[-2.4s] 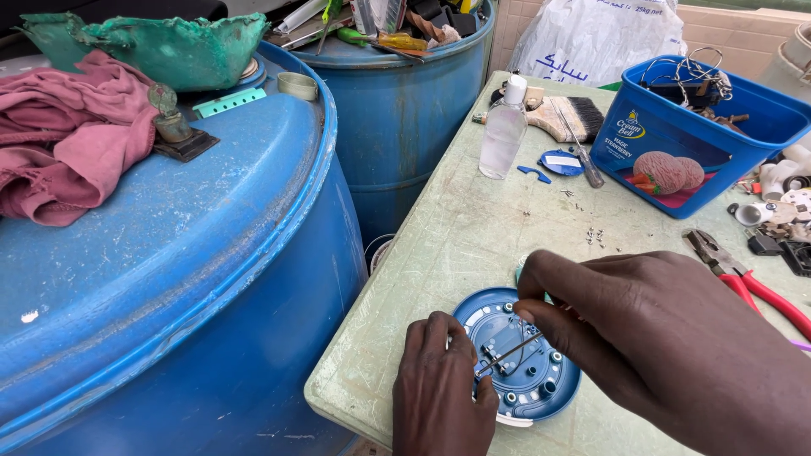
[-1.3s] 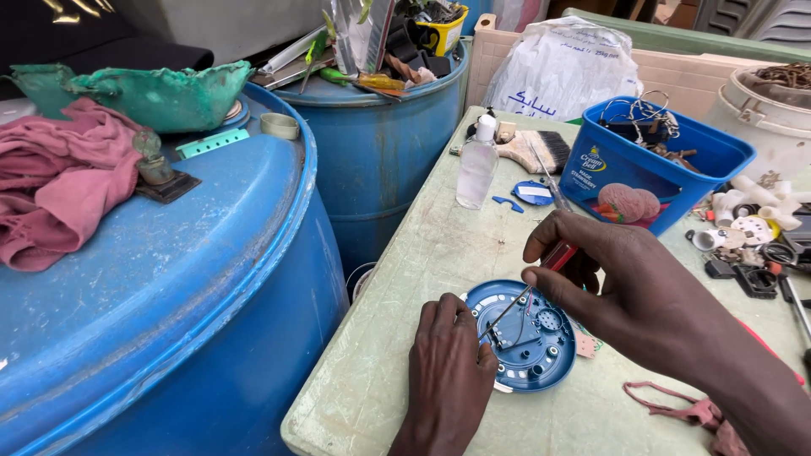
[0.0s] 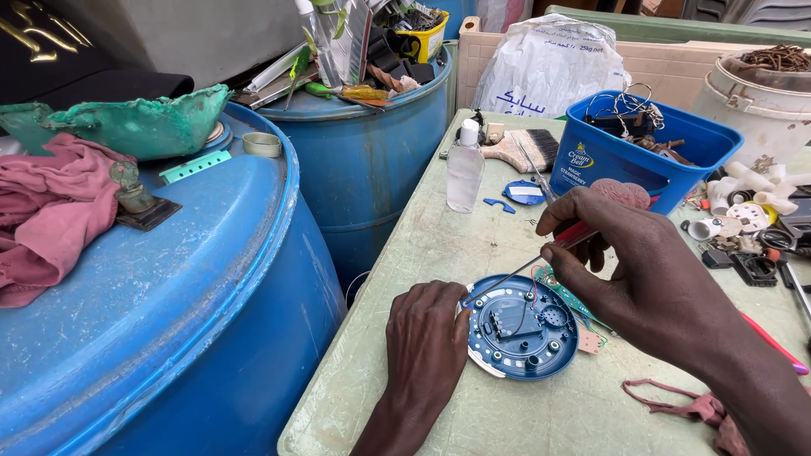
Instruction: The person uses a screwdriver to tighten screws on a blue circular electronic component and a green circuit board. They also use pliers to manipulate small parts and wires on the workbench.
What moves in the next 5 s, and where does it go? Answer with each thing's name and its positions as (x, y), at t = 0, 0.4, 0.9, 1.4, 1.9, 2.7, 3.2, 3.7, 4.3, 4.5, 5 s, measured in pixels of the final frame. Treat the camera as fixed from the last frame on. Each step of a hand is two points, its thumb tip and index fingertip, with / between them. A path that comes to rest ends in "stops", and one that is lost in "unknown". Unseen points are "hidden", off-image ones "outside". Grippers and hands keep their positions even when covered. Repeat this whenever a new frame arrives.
long red-handled screwdriver: (535, 260) (584, 265) (583, 301) (594, 317) (595, 322) (685, 261) (601, 315) (580, 329) (603, 316) (606, 310) (642, 269)
small square blue plastic piece: (461, 305) (461, 263) (464, 234) (463, 236) (465, 238) (477, 239) (489, 253) (486, 252) (485, 246) stops
left hand: (468, 313)/(467, 295) (462, 271)/(460, 261) (467, 240)/(463, 235) (464, 242)/(461, 237) (465, 245)/(462, 238) (479, 245)/(478, 241) (494, 254)/(491, 255) (489, 254)/(489, 256) (487, 250)/(488, 244) (487, 248)/(492, 242) (487, 245)/(491, 238)
right hand: (548, 253)/(543, 247) (598, 255)/(604, 250) (609, 292)/(611, 291) (620, 304)/(624, 299) (621, 310)/(624, 305) (723, 276)/(710, 261) (616, 328)/(602, 310) (586, 343)/(576, 329) (613, 325)/(600, 321) (616, 323)/(605, 321) (638, 300)/(618, 300)

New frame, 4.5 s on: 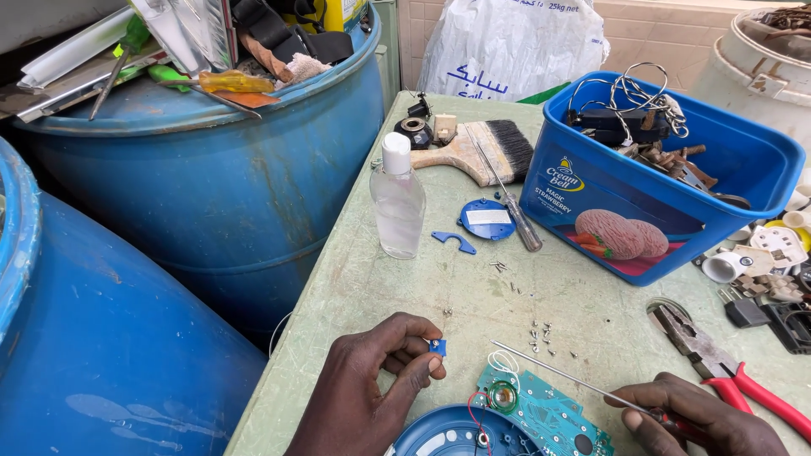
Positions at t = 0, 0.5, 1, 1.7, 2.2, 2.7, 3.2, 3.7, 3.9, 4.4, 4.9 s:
long red-handled screwdriver: (606, 394) (659, 346) (556, 354) (482, 356) (494, 344) (538, 303) (543, 298) (544, 300) (550, 289) (563, 273) (561, 276)
small square blue plastic piece: (437, 347) (436, 346) (437, 358) (446, 376) (452, 389) (429, 353) (436, 344) hidden hidden hidden hidden
left hand: (436, 357)/(444, 340) (436, 355)/(442, 339) (442, 370)/(456, 347) (458, 391)/(465, 375) (465, 398)/(464, 380) (435, 365)/(439, 340) (433, 343)/(443, 315) (447, 318)/(444, 311) (463, 308)/(468, 310) (513, 311)/(520, 301) (507, 311)/(514, 303)
right hand: (621, 416)/(605, 408) (657, 397)/(625, 391) (539, 379)/(528, 381) (462, 382)/(464, 391) (471, 383)/(470, 384) (516, 335)/(508, 341) (530, 326)/(523, 340) (530, 323)/(525, 340) (531, 314)/(523, 328) (530, 302)/(522, 316) (525, 306)/(513, 314)

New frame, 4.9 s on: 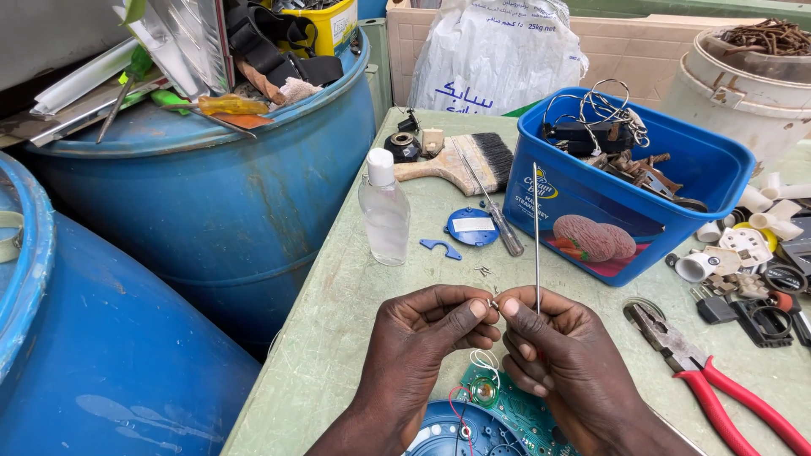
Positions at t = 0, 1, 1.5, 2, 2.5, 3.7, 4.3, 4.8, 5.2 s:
long red-handled screwdriver: (537, 272) (514, 295) (533, 288) (522, 296) (523, 269) (503, 271) (502, 261) (503, 262) (502, 254)
left hand: (486, 305)/(493, 298) (485, 329)/(502, 313) (440, 299)/(460, 285) (427, 303)/(443, 296) (428, 306)/(442, 298) (429, 307)/(442, 298) (468, 313)/(468, 300) (456, 302)/(458, 303) (453, 304)/(454, 305)
right hand: (504, 302)/(494, 310) (491, 322)/(489, 330) (520, 315)/(519, 329) (516, 319)/(511, 338) (518, 295)/(512, 293) (508, 288)/(504, 291) (479, 298)/(476, 307) (479, 300)/(471, 305) (471, 298)/(474, 304)

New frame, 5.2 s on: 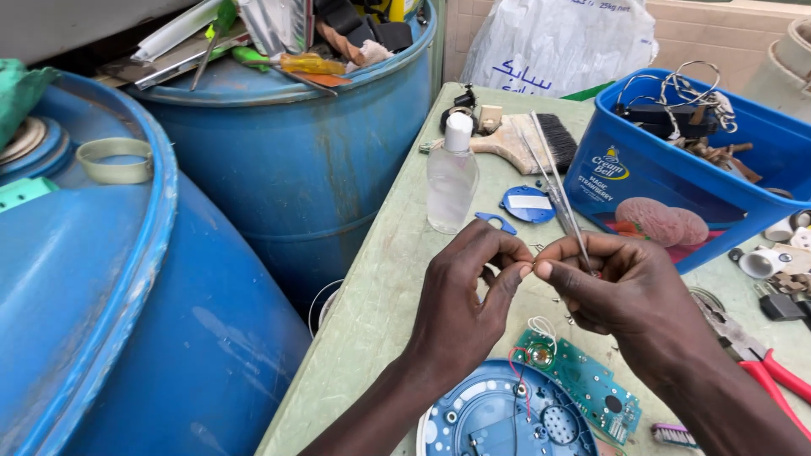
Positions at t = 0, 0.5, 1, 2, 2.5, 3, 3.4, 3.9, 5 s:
long red-handled screwdriver: (573, 224) (554, 287) (638, 321) (662, 363) (561, 417) (581, 410) (580, 415) (579, 424) (590, 424)
small square blue plastic piece: (477, 302) (477, 302) (477, 302) (479, 374) outside outside outside outside outside
left hand: (527, 264)/(528, 265) (505, 357)/(506, 348) (440, 359)/(450, 339) (477, 386)/(487, 365) outside/(481, 455) outside/(458, 453) outside outside/(451, 441) outside
right hand: (537, 264)/(537, 270) (514, 331)/(515, 344) (604, 376)/(599, 389) (614, 414)/(616, 425) outside outside outside outside outside

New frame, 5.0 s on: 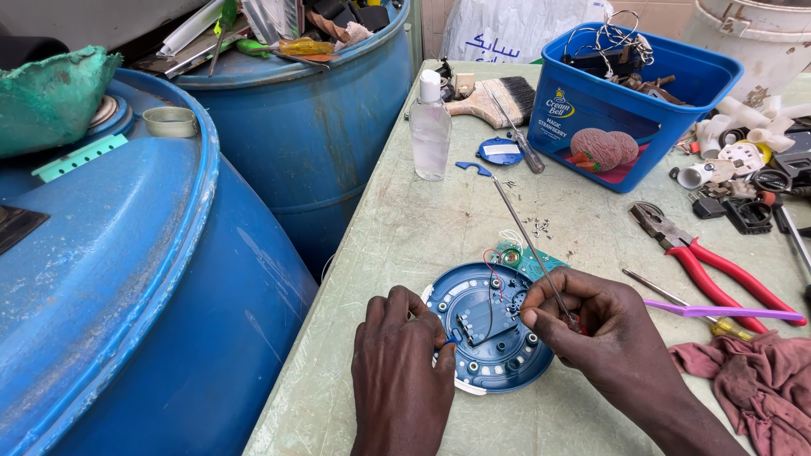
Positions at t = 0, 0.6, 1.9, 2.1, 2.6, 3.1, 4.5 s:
long red-handled screwdriver: (547, 279) (548, 282) (550, 284) (550, 282) (549, 282) (548, 282) (507, 292)
left hand: (451, 350)/(445, 344) (450, 333)/(443, 322) (459, 349)/(455, 322) (454, 350)/(450, 325) (456, 349)/(454, 326) (453, 349)/(449, 326) (456, 350)/(441, 329)
right hand: (520, 314)/(521, 320) (519, 314)/(521, 322) (520, 313)/(523, 322) (520, 314)/(523, 322) (520, 315)/(523, 323) (519, 313)/(522, 322) (506, 315)/(500, 327)

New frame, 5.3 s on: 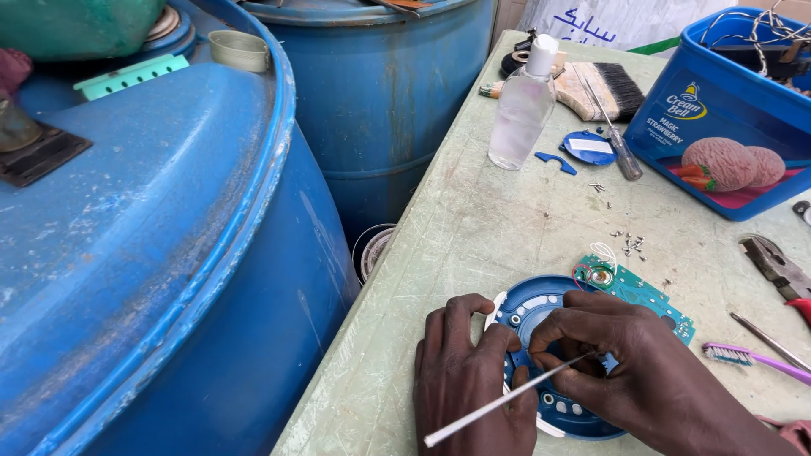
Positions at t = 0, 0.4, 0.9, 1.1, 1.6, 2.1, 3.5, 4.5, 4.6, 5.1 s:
long red-handled screwdriver: (547, 375) (558, 389) (549, 387) (541, 385) (537, 369) (533, 369) (579, 301) (675, 331) (660, 326) (643, 322)
right hand: (544, 366)/(532, 368) (532, 361)/(531, 373) (525, 359)/(540, 378) (535, 364)/(547, 379) (545, 368)/(552, 372) (544, 370)/(544, 377) (590, 323)/(566, 306) (695, 304)/(703, 322) (677, 299)/(682, 313) (653, 295)/(660, 308)

